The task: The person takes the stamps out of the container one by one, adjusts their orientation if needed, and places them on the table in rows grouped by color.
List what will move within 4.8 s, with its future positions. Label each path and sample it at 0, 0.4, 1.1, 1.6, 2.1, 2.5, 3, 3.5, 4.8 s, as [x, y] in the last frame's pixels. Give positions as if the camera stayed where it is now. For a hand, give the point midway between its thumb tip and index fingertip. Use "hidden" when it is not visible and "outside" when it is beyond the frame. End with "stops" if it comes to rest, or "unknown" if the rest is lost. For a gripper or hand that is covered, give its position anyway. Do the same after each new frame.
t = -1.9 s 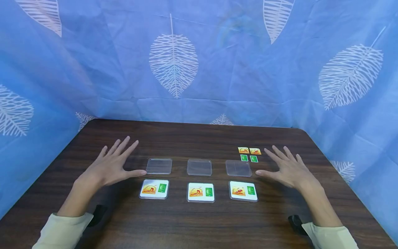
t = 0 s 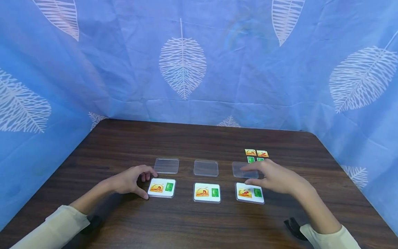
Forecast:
right hand: [246, 177] [225, 179] [207, 178] [197, 180] [185, 178] [180, 177] [175, 180] [172, 181] [168, 188]

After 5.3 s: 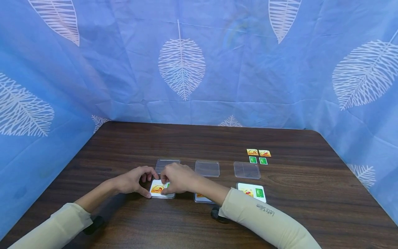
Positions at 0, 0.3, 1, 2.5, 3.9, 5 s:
orange and yellow stamp: [157, 189] [157, 189] [157, 189] [155, 189] [165, 184] [181, 175]
right hand: [168, 191] [168, 190] [167, 190] [165, 184] [173, 179] [189, 172]

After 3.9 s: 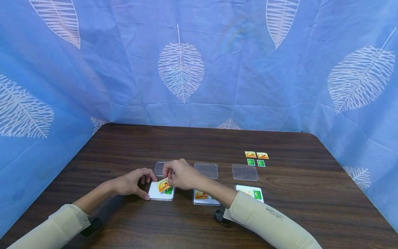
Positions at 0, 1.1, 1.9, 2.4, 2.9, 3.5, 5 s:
orange and yellow stamp: [164, 185] [179, 176] [192, 170] [196, 170] [200, 170] [207, 164] [226, 155]
right hand: [172, 180] [188, 173] [200, 169] [204, 168] [209, 168] [216, 164] [235, 153]

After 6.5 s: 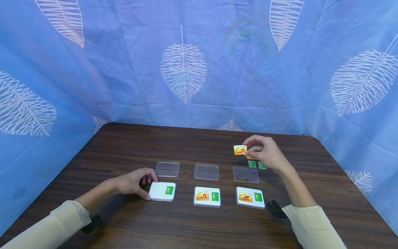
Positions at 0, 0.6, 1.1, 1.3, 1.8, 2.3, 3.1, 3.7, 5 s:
orange and yellow stamp: [240, 150] [246, 148] [252, 148] [253, 148] [257, 149] [260, 149] [268, 152] [274, 156] [272, 157]
right hand: [251, 150] [257, 148] [262, 148] [263, 148] [267, 148] [269, 148] [277, 152] [284, 155] [284, 154]

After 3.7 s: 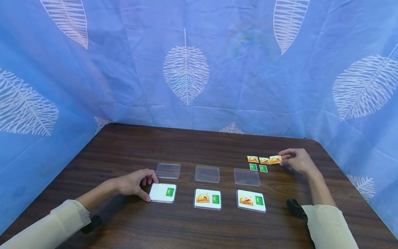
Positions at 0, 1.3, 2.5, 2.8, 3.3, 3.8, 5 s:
right hand: [285, 158] [286, 157] [281, 158] [278, 154] [253, 153] [226, 162] [203, 173]

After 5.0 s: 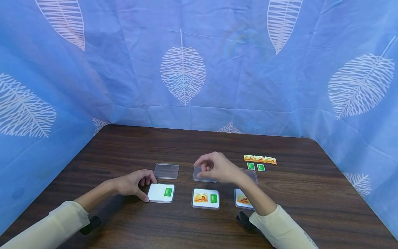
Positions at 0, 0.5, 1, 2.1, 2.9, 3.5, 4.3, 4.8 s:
right hand: [200, 172] [194, 177] [189, 182] [180, 190] [174, 191] [173, 193] stops

